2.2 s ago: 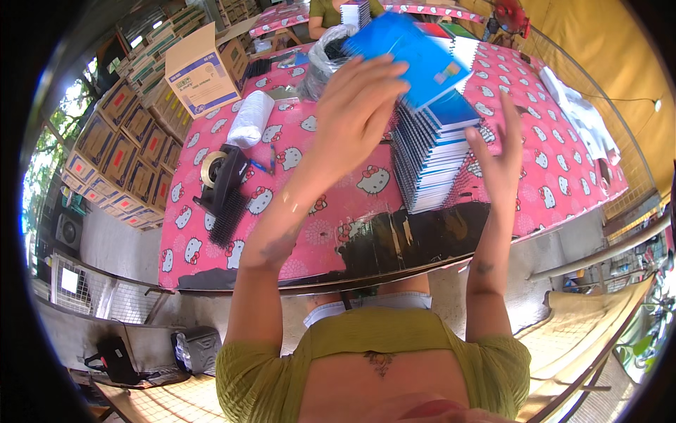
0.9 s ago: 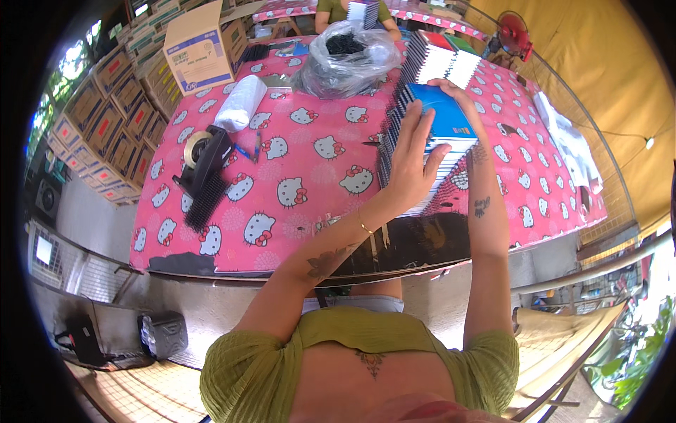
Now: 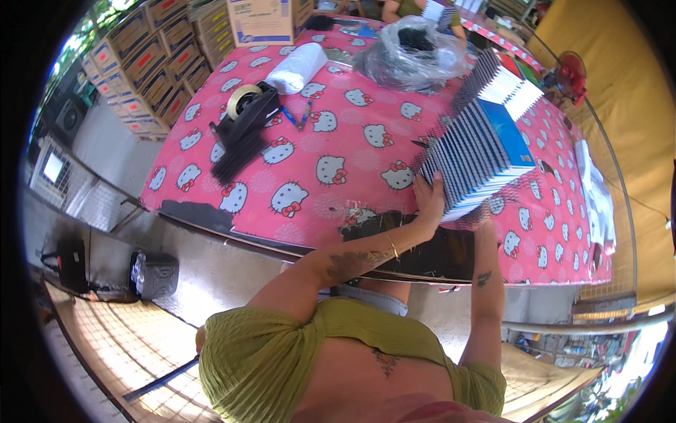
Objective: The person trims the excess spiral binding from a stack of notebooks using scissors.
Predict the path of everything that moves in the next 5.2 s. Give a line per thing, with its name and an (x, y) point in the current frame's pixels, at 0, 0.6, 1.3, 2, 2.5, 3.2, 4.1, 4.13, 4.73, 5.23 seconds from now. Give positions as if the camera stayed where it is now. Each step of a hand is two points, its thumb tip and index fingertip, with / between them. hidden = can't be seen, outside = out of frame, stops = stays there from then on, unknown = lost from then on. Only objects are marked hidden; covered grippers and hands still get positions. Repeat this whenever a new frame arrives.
blue spiral notebook: (505, 132) (488, 124) (500, 129) stops
stack of blue spiral notebooks: (473, 164) (458, 160) (467, 165) stops
blue-handled cutters: (299, 118) (299, 118) (299, 118) (299, 118) (299, 118) (354, 170) (421, 159) (422, 157) (446, 142) (442, 153)
clear plastic bag of black scraps: (412, 56) (412, 56) (412, 56) (425, 50) (424, 51) (410, 61) stops
left hand: (434, 173)/(421, 173) (324, 133)/(323, 123) (389, 117)/(387, 94) (426, 46)/(428, 46) (422, 52)/(408, 52) (354, 178)/(347, 156) (425, 149)/(436, 147) (430, 147)/(441, 147) (450, 127)/(455, 138) (442, 132)/(450, 146)
right hand: (481, 182)/(457, 179) (493, 160)/(477, 156) (389, 235)/(376, 204) (367, 252)/(369, 238) (366, 253)/(368, 239) (474, 105)/(466, 84) (437, 95)/(439, 86) (438, 97)/(440, 88) (446, 95)/(450, 92) (445, 96)/(449, 92)

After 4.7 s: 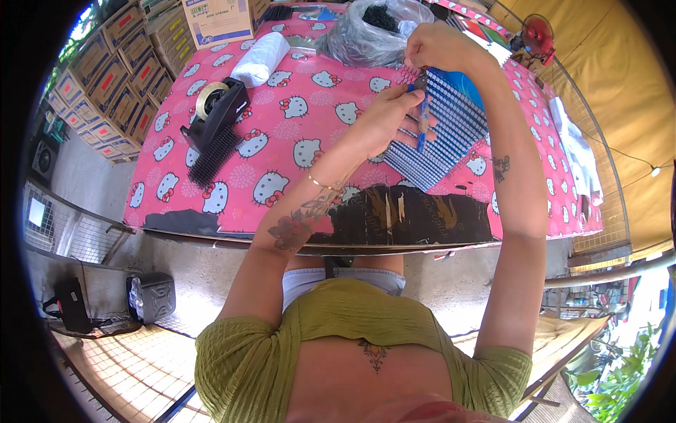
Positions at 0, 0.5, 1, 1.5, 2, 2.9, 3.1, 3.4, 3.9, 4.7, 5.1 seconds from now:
blue-handled cutters: (419, 106) (416, 117) (416, 112) (415, 117) (415, 121) (409, 131) (407, 128) (404, 131) (408, 137) (402, 138) (402, 144)
left hand: (421, 91)/(427, 102) (414, 97)/(423, 110) (415, 94)/(426, 106) (410, 98)/(420, 110) (411, 102)/(419, 116) (407, 117)/(413, 129) (405, 111)/(413, 122) (404, 113)/(411, 125) (404, 120)/(411, 132) (401, 121)/(406, 133) (401, 130)/(406, 141)
right hand: (412, 62)/(416, 58) (412, 63)/(416, 58) (409, 65)/(409, 59) (397, 73)/(414, 69) (403, 84)/(409, 72) (397, 79)/(401, 72) (395, 95)/(403, 82) (395, 98)/(403, 85) (397, 99)/(399, 86) (401, 97)/(397, 89) (398, 91)/(396, 92)

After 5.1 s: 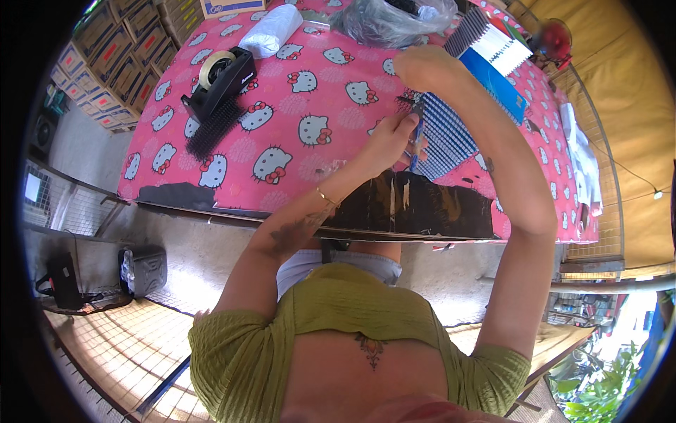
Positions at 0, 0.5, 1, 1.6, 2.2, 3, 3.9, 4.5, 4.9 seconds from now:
blue-handled cutters: (416, 130) (414, 138) (413, 141) (411, 145) (409, 143) (405, 144) (403, 155) (401, 156) (400, 162)
left hand: (416, 115)/(419, 127) (414, 120)/(417, 132) (412, 122)/(415, 134) (409, 128)/(413, 139) (406, 128)/(408, 137) (405, 127)/(409, 138) (402, 138)/(407, 149) (400, 140)/(404, 149) (399, 144)/(403, 155)
right hand: (416, 75)/(414, 76) (412, 84)/(408, 79) (412, 85)/(410, 84) (410, 93)/(404, 88) (407, 99)/(400, 93) (406, 109)/(399, 97) (403, 105)/(396, 102) (401, 112)/(394, 107) (403, 116)/(396, 110)

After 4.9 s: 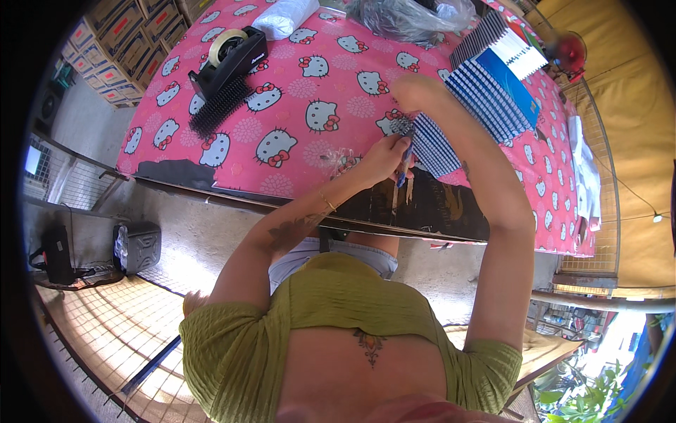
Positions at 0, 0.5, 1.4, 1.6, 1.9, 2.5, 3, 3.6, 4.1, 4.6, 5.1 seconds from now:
blue-handled cutters: (406, 155) (403, 157) (401, 157) (399, 158) (399, 155) (398, 161) (400, 162) (400, 159) (345, 124) (328, 87) (327, 89)
bunch of black spiral offcuts: hidden hidden hidden hidden hidden hidden hidden hidden (367, 85) (380, 19) outside
left hand: (407, 137)/(409, 149) (404, 140)/(405, 152) (405, 143)/(405, 152) (399, 142)/(401, 154) (401, 142)/(402, 152) (399, 144)/(400, 156) (398, 142)/(401, 155) (396, 141)/(400, 155) (343, 107)/(350, 119) (329, 77)/(333, 83) (330, 85)/(331, 88)
right hand: (413, 109)/(406, 103) (409, 115)/(405, 107) (406, 119)/(401, 110) (401, 116)/(397, 109) (405, 118)/(398, 111) (402, 119)/(396, 114) (401, 122)/(395, 116) (402, 125)/(396, 117) (370, 93)/(371, 88) (392, 8)/(385, 8) outside

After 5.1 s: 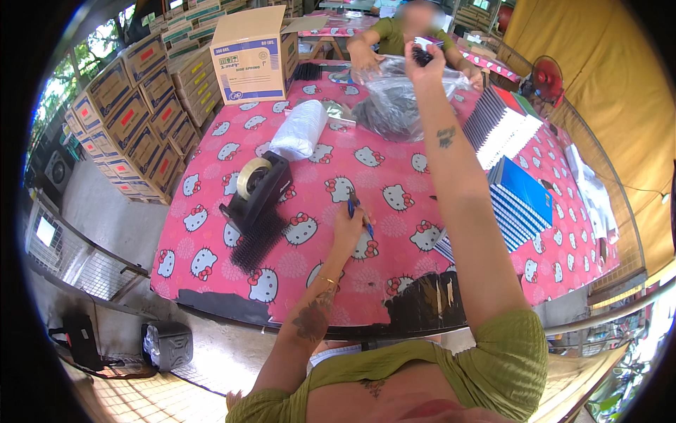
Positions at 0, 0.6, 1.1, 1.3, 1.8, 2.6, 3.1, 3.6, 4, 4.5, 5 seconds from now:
blue-handled cutters: (358, 210) (362, 212) (358, 210) (360, 211) (361, 210) (467, 219) (482, 212) (474, 218) (468, 207) (468, 221) (464, 216)
clear plastic bag of black scraps: (404, 103) (404, 103) (406, 100) (403, 100) (408, 100) (426, 109) stops
left hand: (361, 206)/(362, 208) (366, 210)/(365, 208) (364, 210)/(363, 209) (364, 210)/(363, 209) (360, 207)/(362, 208) (458, 213)/(465, 205) (474, 205)/(479, 202) (468, 212)/(470, 206) (470, 211)/(469, 204) (461, 211)/(466, 213) (462, 219)/(461, 215)
right hand: (435, 45)/(428, 46) (445, 53)/(427, 58) (392, 89)/(408, 85) (384, 91)/(392, 82) (384, 75)/(395, 69) (503, 203)/(484, 168) (501, 190)/(485, 166) (500, 201)/(489, 179) stops

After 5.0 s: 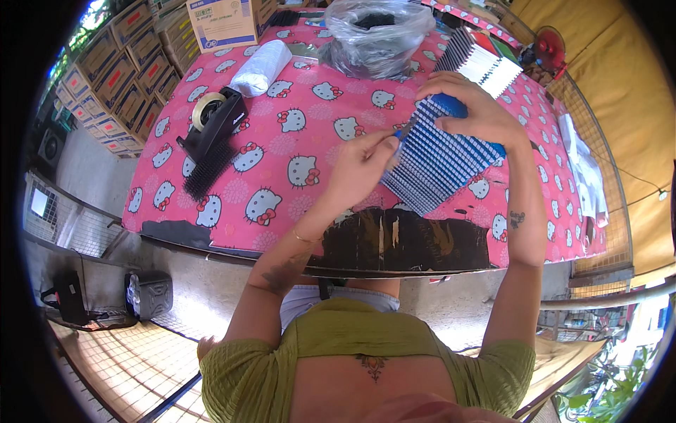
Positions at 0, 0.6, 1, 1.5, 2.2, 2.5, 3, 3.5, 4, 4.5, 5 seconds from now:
blue-handled cutters: (399, 140) (396, 151) (390, 143) (393, 158) (392, 160) (388, 165) (387, 167) (381, 168) (381, 165) (385, 178) (389, 177)
left hand: (392, 141)/(399, 140) (387, 139)/(396, 144) (393, 146)/(383, 124) (384, 142)/(395, 150) (381, 149)/(392, 155) (380, 153)/(390, 161) (381, 156)/(383, 158) (385, 165)/(388, 170) (385, 168)/(375, 148) (376, 165)/(386, 176) (377, 163)/(388, 171)

